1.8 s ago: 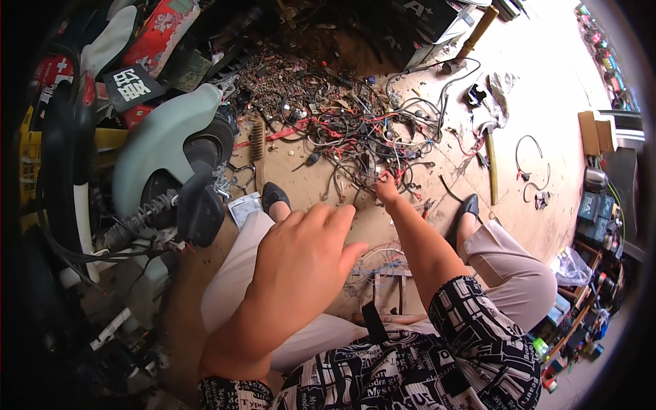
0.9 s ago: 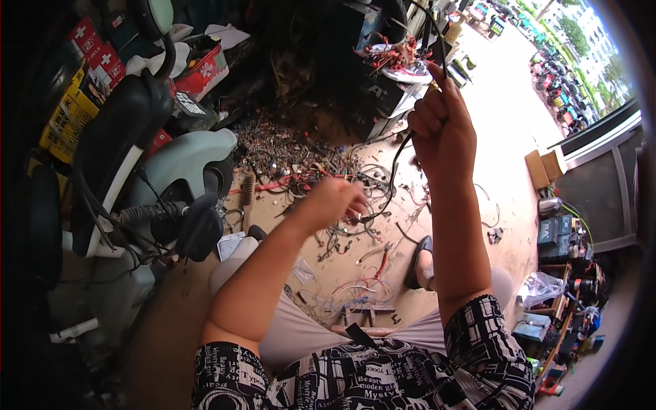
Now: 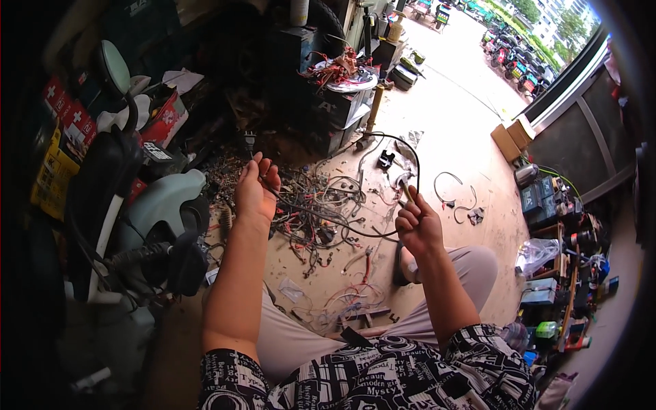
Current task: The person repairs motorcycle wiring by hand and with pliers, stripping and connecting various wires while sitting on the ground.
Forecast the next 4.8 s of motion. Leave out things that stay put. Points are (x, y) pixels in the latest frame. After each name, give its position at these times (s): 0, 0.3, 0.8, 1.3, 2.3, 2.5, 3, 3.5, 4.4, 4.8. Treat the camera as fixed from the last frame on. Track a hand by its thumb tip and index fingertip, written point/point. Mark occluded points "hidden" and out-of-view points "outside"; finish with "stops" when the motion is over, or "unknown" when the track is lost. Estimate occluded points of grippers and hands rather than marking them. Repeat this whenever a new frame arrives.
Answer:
black power cord: (369, 235) (361, 242) (352, 251) (344, 256) (330, 216) (329, 219) (321, 211) (352, 191) (356, 189) (361, 190)
red-handled cutting pliers: (362, 260) (362, 260) (362, 260) (362, 260) (361, 262) (362, 263) (371, 238) (387, 214) (380, 212) (379, 215)
left hand: (248, 162)/(257, 153) (266, 159)/(271, 148) (274, 162)/(279, 153) (277, 165)/(281, 157) (277, 188)/(285, 193) (287, 191)/(289, 188) (326, 182)/(327, 180) (350, 191)/(350, 188) (354, 189)/(354, 185) (360, 192)/(360, 189)
right hand: (420, 195)/(413, 187) (411, 199)/(403, 191) (398, 205)/(388, 201) (387, 210)/(377, 206) (364, 266)/(370, 269) (367, 264)/(372, 271) (369, 238)/(369, 246) (392, 227)/(374, 222) (383, 214)/(370, 219) (376, 223)/(365, 226)

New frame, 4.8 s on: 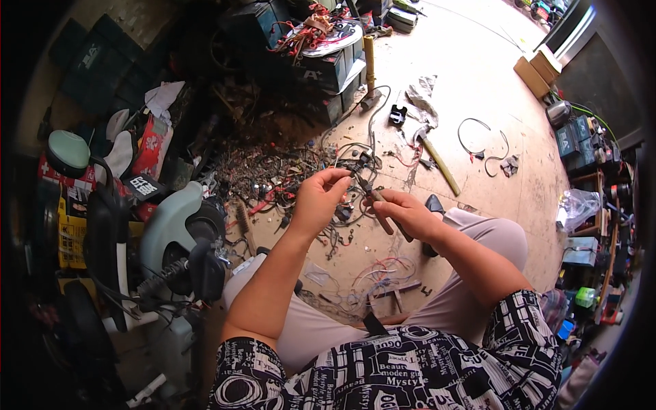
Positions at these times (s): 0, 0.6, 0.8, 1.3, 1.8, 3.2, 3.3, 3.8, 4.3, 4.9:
black power cord: (352, 175) (353, 177) (353, 176) (358, 181) (368, 179) (383, 178) (383, 177) (383, 178) (384, 183) (399, 177)
red-handled cutting pliers: (377, 202) (379, 203) (379, 201) (382, 195) (385, 197) (396, 200) (395, 199) (395, 199) (394, 203) (409, 196)
left hand: (349, 178)/(351, 173) (349, 182)/(350, 177) (349, 182)/(349, 176) (355, 187)/(354, 183) (366, 186)/(363, 181) (378, 179)/(380, 181) (377, 178)/(379, 180) (379, 180)/(379, 186) (380, 183)/(379, 186) (398, 182)/(394, 180)
right hand: (376, 210)/(366, 213) (378, 209)/(388, 221) (378, 207)/(390, 220) (380, 205)/(386, 208) (377, 205)/(381, 215) (392, 212)/(393, 212) (391, 212)/(393, 214) (389, 210)/(395, 217) (387, 209)/(398, 228) (405, 204)/(412, 212)

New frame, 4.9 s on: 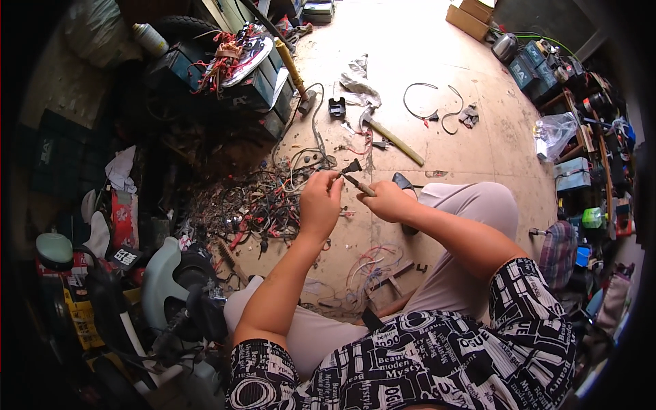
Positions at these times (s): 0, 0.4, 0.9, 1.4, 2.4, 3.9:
black power cord: (340, 174) (336, 177) (334, 176) (334, 177) (337, 176) (283, 214)
red-handled cutting pliers: (362, 188) (354, 192) (358, 191) (355, 193) (363, 179) (308, 208)
left hand: (341, 180)/(337, 179) (334, 179)/(335, 179) (331, 178)/(335, 180) (334, 182)/(334, 178) (334, 182)/(337, 180) (285, 212)/(281, 203)
right hand: (357, 197)/(370, 202) (346, 205)/(358, 221) (352, 203)/(364, 205) (350, 208)/(358, 214) (355, 187)/(367, 194) (310, 219)/(320, 199)

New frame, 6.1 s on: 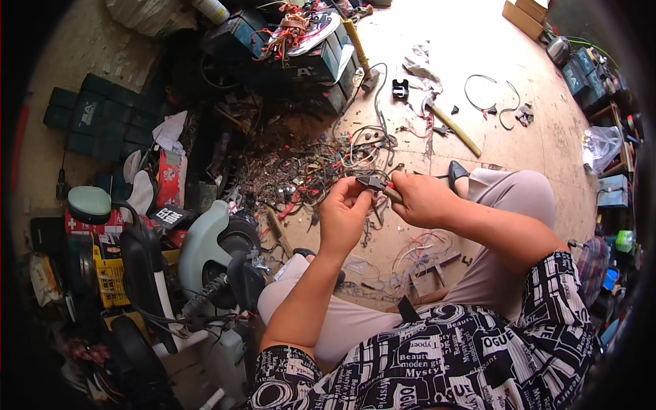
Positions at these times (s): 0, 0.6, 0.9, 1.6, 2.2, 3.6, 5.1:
black power cord: (370, 197) (367, 213) (370, 205) (374, 204) (376, 206) (378, 195) (369, 180)
red-handled cutting pliers: (387, 190) (396, 203) (394, 190) (390, 192) (392, 193) (401, 187) (397, 186)
left hand: (369, 190)/(368, 182) (366, 209)/(367, 202) (366, 193)/(369, 189) (367, 192)/(371, 188) (370, 194)/(374, 190) (369, 185)/(365, 172) (357, 176)/(365, 175)
right hand: (396, 201)/(402, 189) (413, 208)/(418, 204) (403, 202)/(408, 192) (399, 202)/(405, 189) (397, 200)/(406, 191) (409, 200)/(411, 177) (406, 197)/(411, 178)

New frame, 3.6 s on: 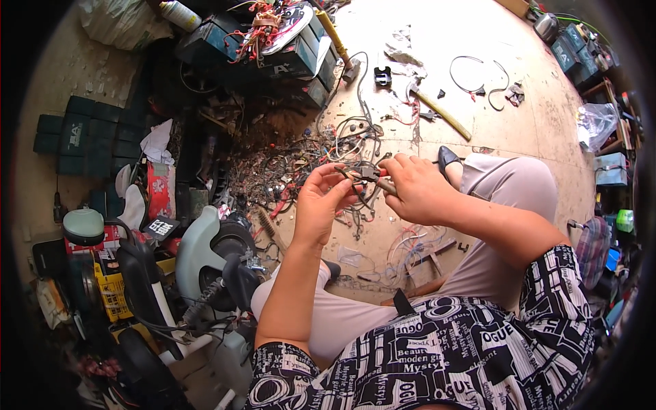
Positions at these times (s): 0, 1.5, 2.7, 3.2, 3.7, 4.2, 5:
black power cord: (358, 191) (347, 176) (346, 178) (344, 181) stops
left hand: (347, 182)/(343, 168) (335, 173)/(343, 172) (333, 175)/(343, 175) (331, 178)/(342, 176) stops
right hand: (391, 194)/(392, 169) (387, 191)/(391, 171) (388, 192)/(392, 173) (385, 193)/(391, 178) (386, 193)/(392, 180) (384, 192)/(389, 174) (378, 192)/(390, 183)

